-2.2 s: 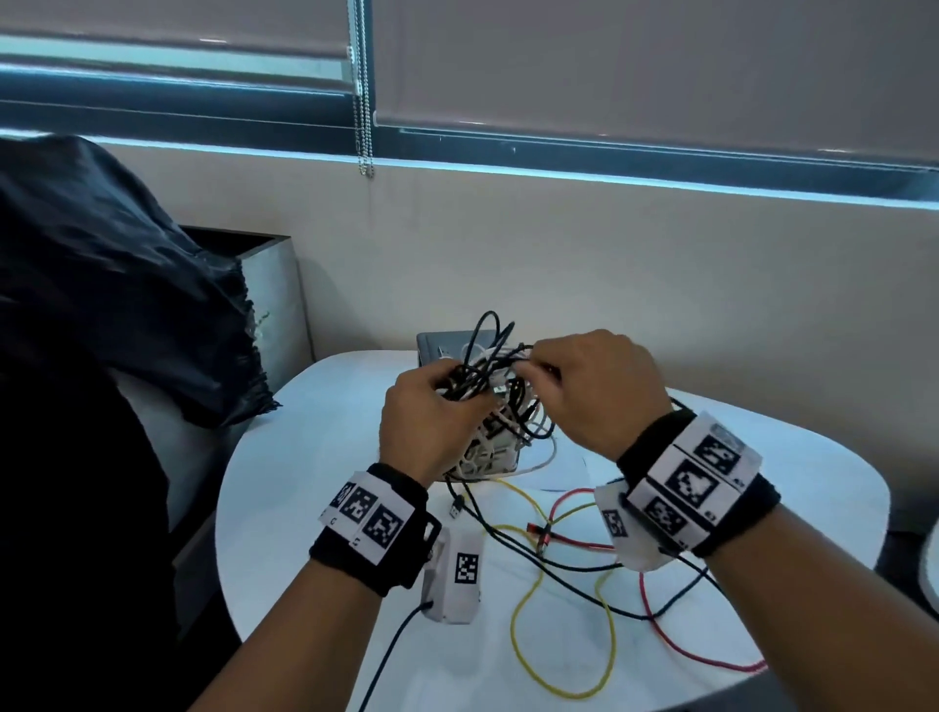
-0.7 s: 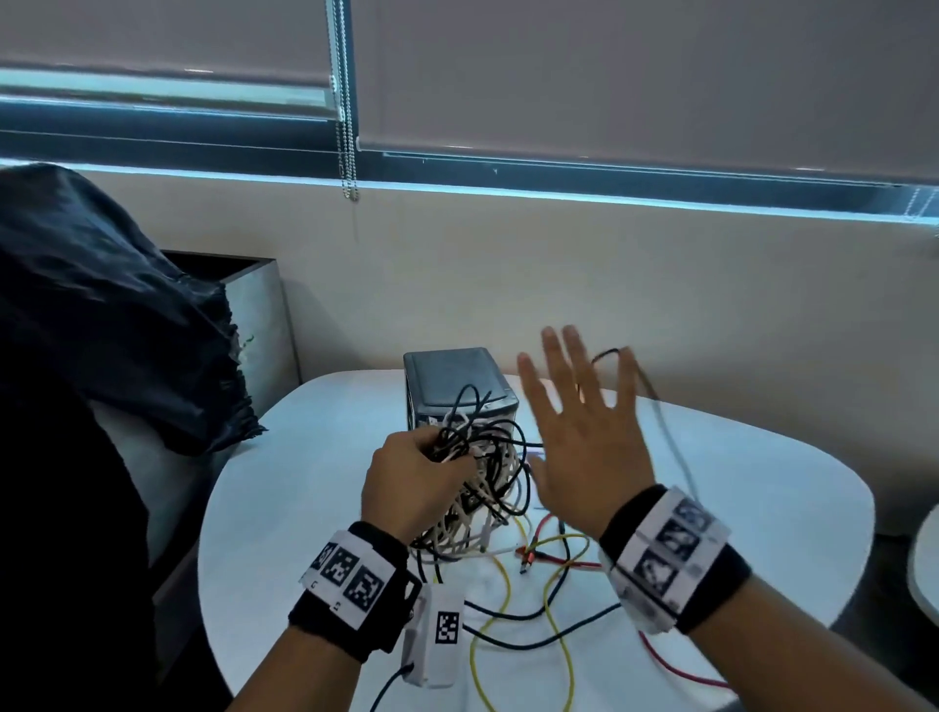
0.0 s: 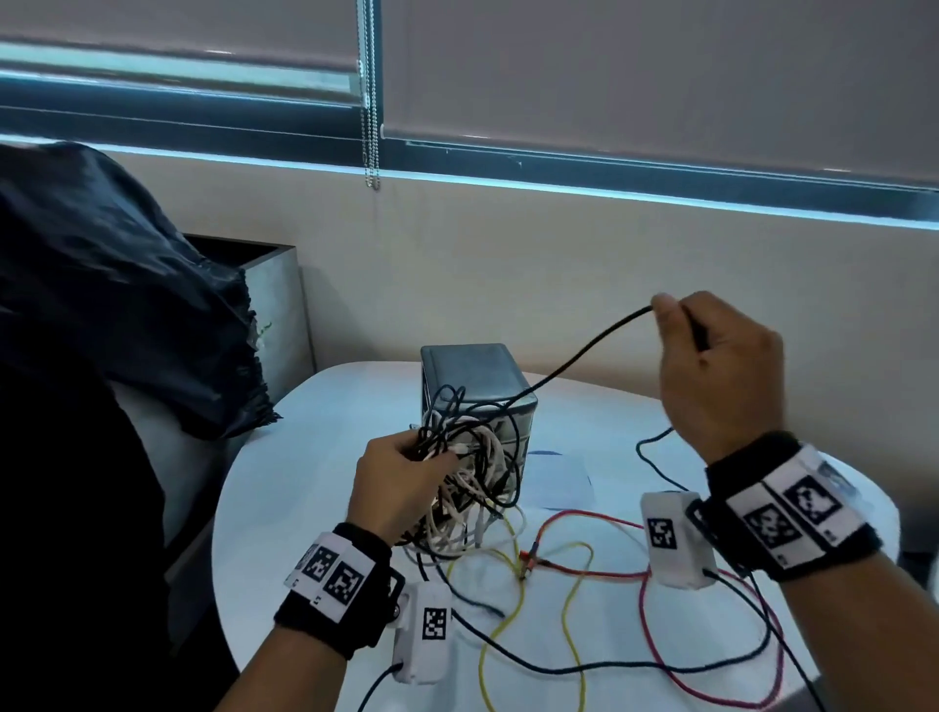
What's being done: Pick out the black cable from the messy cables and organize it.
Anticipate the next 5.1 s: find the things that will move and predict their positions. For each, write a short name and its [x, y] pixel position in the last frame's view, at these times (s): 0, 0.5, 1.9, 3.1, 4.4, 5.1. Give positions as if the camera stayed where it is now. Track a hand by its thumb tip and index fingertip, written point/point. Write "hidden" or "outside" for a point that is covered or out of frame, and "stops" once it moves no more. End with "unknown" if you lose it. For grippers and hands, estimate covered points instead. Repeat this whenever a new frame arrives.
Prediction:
tangled bundle of black and white cables: [468, 467] [470, 476] [476, 471] [400, 408] [417, 423] [425, 405]
long black cable: [624, 320] [534, 467] [563, 391] [644, 506] [689, 517] [713, 536]
left hand: [458, 457]/[457, 457] [461, 457]/[465, 454] [463, 457]/[461, 459] [374, 380]/[386, 390] [379, 387]/[408, 391] [399, 369]/[427, 377]
right hand: [664, 296]/[679, 349] [504, 456]/[525, 460] [584, 390]/[600, 418] [464, 503]/[460, 522] [477, 475]/[474, 502] [498, 468]/[497, 495]

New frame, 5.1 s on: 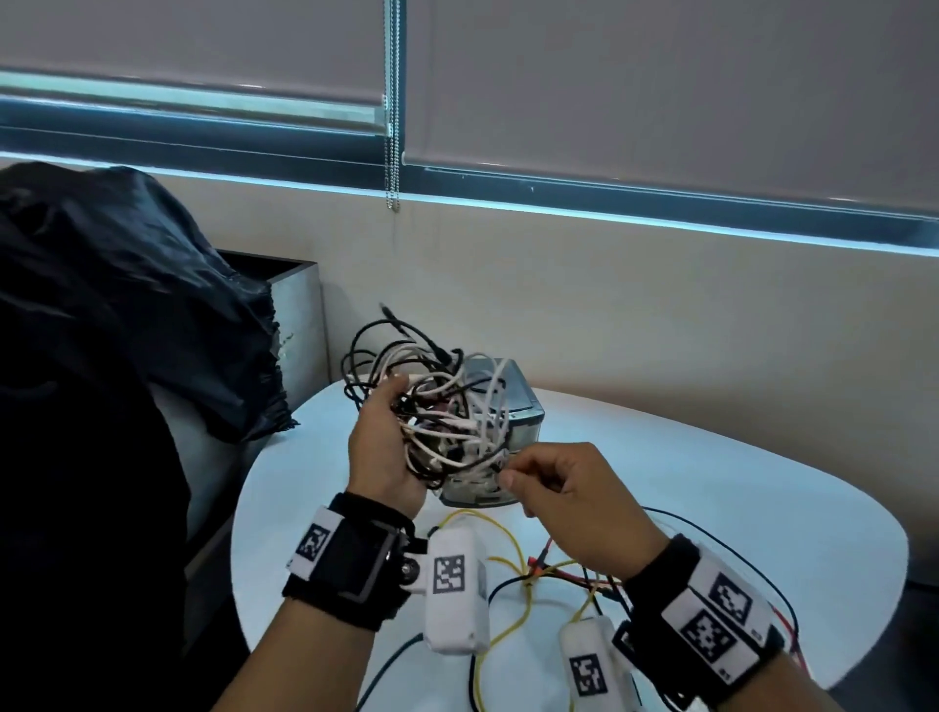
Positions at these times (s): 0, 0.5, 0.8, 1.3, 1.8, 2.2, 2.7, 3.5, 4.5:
tangled bundle of black and white cables: [437, 411] [455, 439] [461, 438] [418, 413] [452, 434] [484, 451] [488, 466] [490, 490] [465, 524]
long black cable: [704, 537] [671, 513] [671, 508] [679, 502] [693, 513] [551, 582] [556, 623] [540, 648] [696, 523]
left hand: [414, 376]/[440, 385] [436, 428]/[460, 430] [444, 420]/[477, 412] [410, 399]/[420, 394] [450, 404]/[466, 397] [499, 450]/[501, 433] [488, 466]/[503, 448] [491, 465]/[505, 447] [469, 516]/[473, 499]
right hand: [504, 470]/[503, 495] [498, 459]/[477, 469] [502, 464]/[492, 494] [528, 482]/[502, 469] [548, 500]/[537, 484] [531, 401]/[515, 403] [520, 433]/[482, 432] [526, 414]/[521, 400] [507, 534]/[494, 522]

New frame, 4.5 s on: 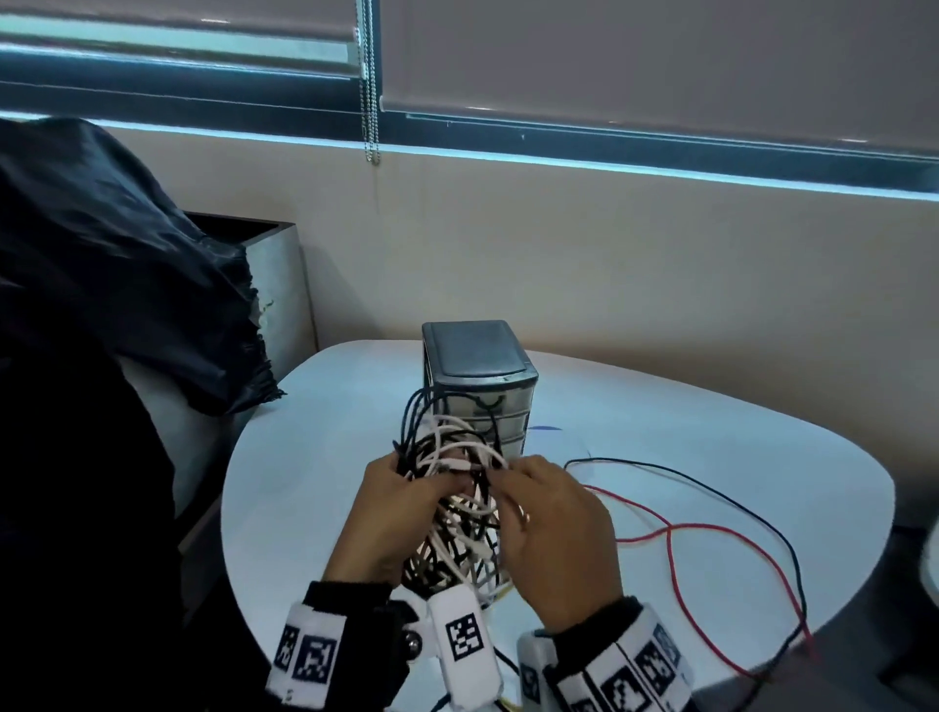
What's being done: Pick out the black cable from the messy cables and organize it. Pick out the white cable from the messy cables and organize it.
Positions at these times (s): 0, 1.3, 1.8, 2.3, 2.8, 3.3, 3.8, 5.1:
tangled bundle of black and white cables: [458, 492] [465, 566] [460, 541] [306, 414] [251, 420] [366, 456] [404, 484] [468, 526]
long black cable: [697, 483] [683, 494] [667, 481] [641, 470] [669, 458] [684, 465] [696, 452] [688, 421]
yellow cable: [517, 560] [517, 560] [517, 560] [517, 560] [517, 560] [517, 560] [578, 474] [573, 454]
red cable: [671, 529] [671, 529] [671, 529] [671, 529] [671, 529] [671, 529] [686, 516] [673, 471]
left hand: [462, 483]/[465, 465] [473, 541]/[468, 535] [453, 501]/[459, 511] [285, 394]/[323, 377] [240, 396]/[270, 371] [350, 421]/[362, 407] [389, 447]/[403, 445] [463, 546]/[475, 513]
right hand: [501, 500]/[488, 489] [575, 549]/[571, 545] [554, 475]/[527, 502] [531, 504]/[530, 537] [696, 295]/[693, 320] outside/[496, 620] [603, 555]/[609, 552] [522, 547]/[529, 508]

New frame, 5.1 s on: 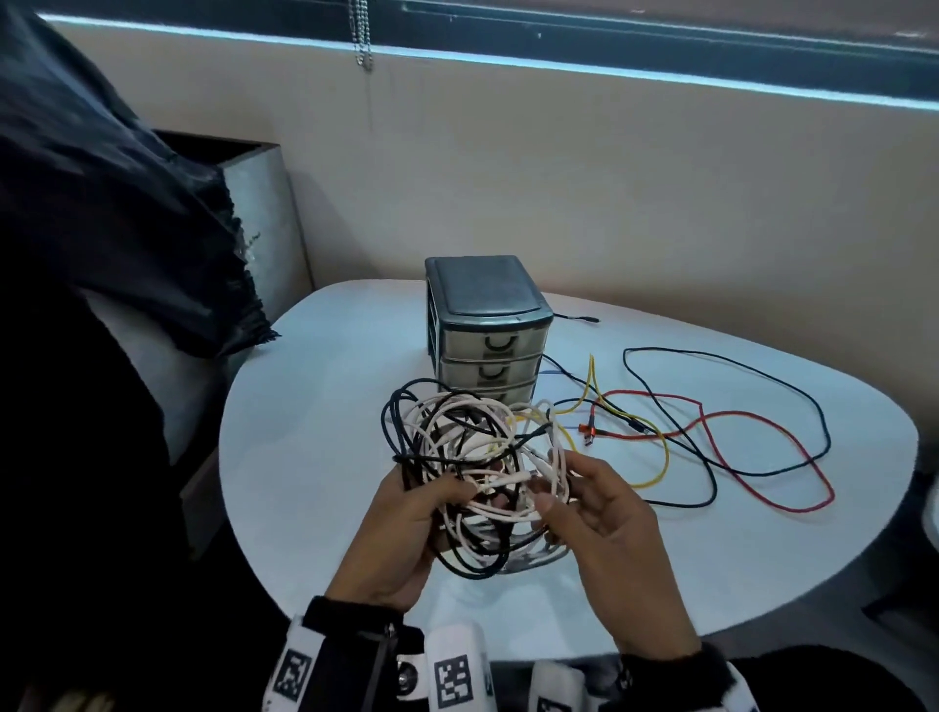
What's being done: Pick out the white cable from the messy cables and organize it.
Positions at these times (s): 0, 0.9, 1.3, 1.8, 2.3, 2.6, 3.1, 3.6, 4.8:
tangled bundle of black and white cables: [478, 477] [515, 540] [522, 529] [496, 508] [529, 516] [538, 528] [517, 534] [512, 537] [529, 547]
left hand: [473, 497]/[486, 463] [520, 526]/[522, 493] [514, 535]/[526, 488] [490, 514]/[495, 473] [534, 520]/[541, 492] [535, 536]/[559, 511] [505, 531]/[517, 495] [489, 535]/[505, 492] [498, 513]/[513, 496]
right hand: [538, 499]/[546, 459] [544, 522]/[551, 529] [572, 474]/[572, 497] [605, 453]/[599, 452] [581, 467]/[572, 435] [572, 467]/[570, 477] [635, 404]/[619, 407] [629, 418]/[603, 399] [545, 407]/[519, 413]

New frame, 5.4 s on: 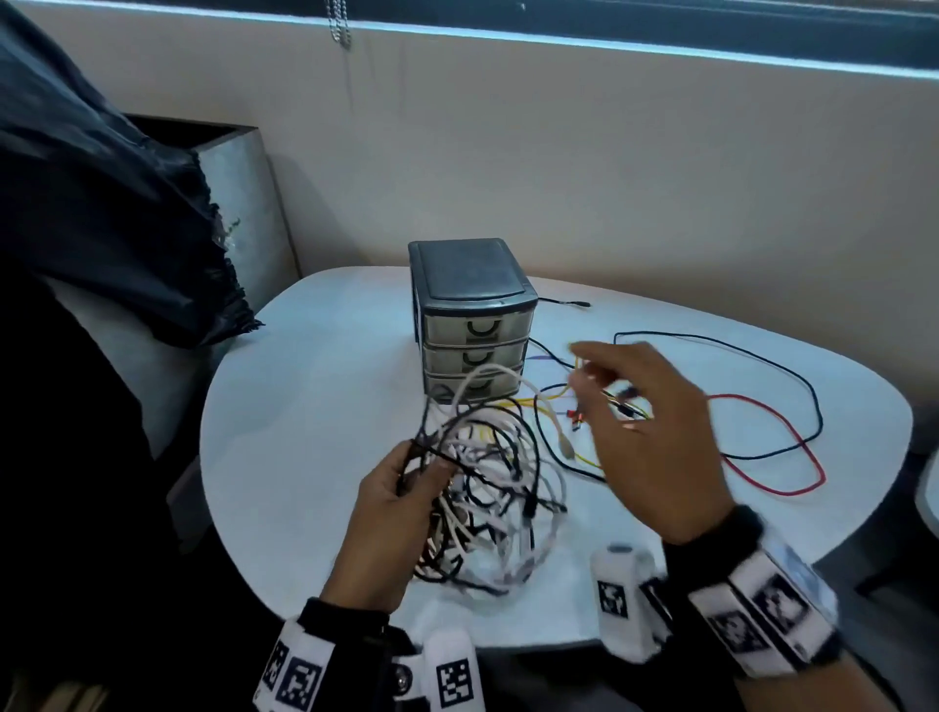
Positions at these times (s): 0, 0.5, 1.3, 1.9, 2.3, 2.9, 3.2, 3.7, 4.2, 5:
tangled bundle of black and white cables: [484, 489] [456, 447] [444, 445] [402, 442] [368, 437] [348, 406] [354, 395] [397, 404] [461, 436] [415, 473]
left hand: [449, 454]/[462, 444] [416, 438]/[441, 426] [425, 440]/[443, 424] [394, 440]/[416, 426] [364, 446]/[367, 434] [329, 414]/[346, 393] [331, 404]/[354, 383] [366, 405]/[370, 387] [451, 424]/[475, 429] [408, 459]/[435, 459]
right hand: [578, 377]/[566, 363] [498, 534]/[494, 534] [521, 472]/[534, 501] [537, 547]/[517, 566] [634, 441]/[607, 479] [495, 503]/[503, 468] [418, 521]/[402, 536] [460, 480]/[451, 509] [490, 380]/[463, 345] [470, 383]/[466, 333]

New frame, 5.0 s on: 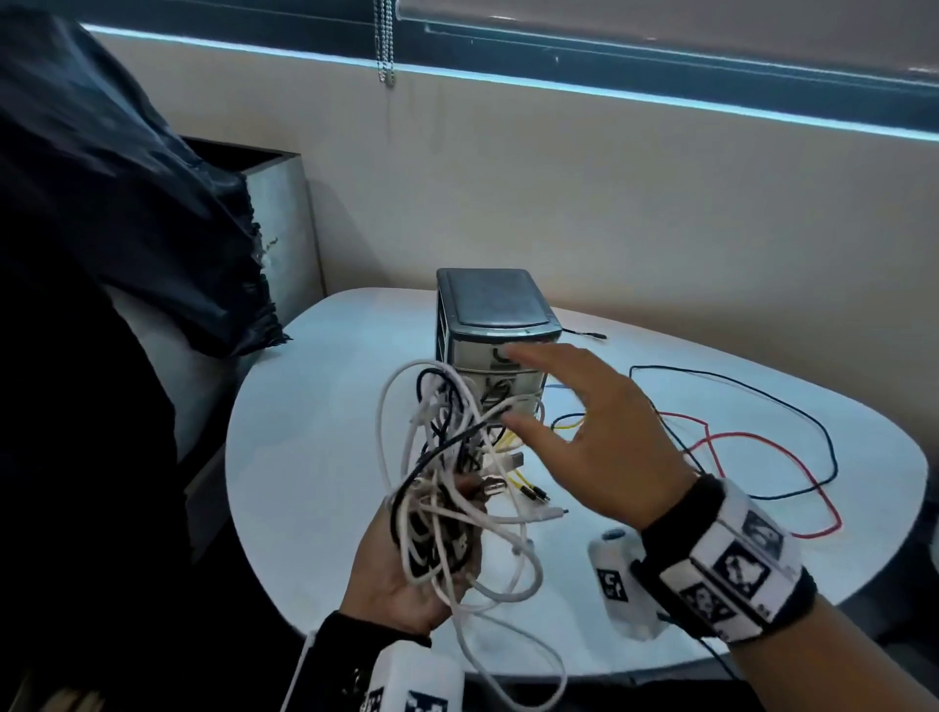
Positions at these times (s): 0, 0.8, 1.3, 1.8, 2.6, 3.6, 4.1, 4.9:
tangled bundle of black and white cables: [452, 492] [469, 489] [455, 497] [466, 522] [517, 522] [510, 506] [508, 469] [504, 491]
left hand: [448, 478]/[470, 479] [478, 468]/[493, 487] [426, 460]/[462, 471] [462, 482]/[477, 472] [502, 533]/[503, 482] [498, 530]/[511, 475] [514, 498]/[515, 411] [481, 471]/[484, 438]
right hand: [505, 408]/[503, 360] [538, 421]/[518, 387] [653, 318]/[638, 341] [611, 328]/[592, 331] [534, 409]/[505, 423] [529, 434]/[503, 438] [489, 458]/[504, 456] [527, 394]/[530, 425]

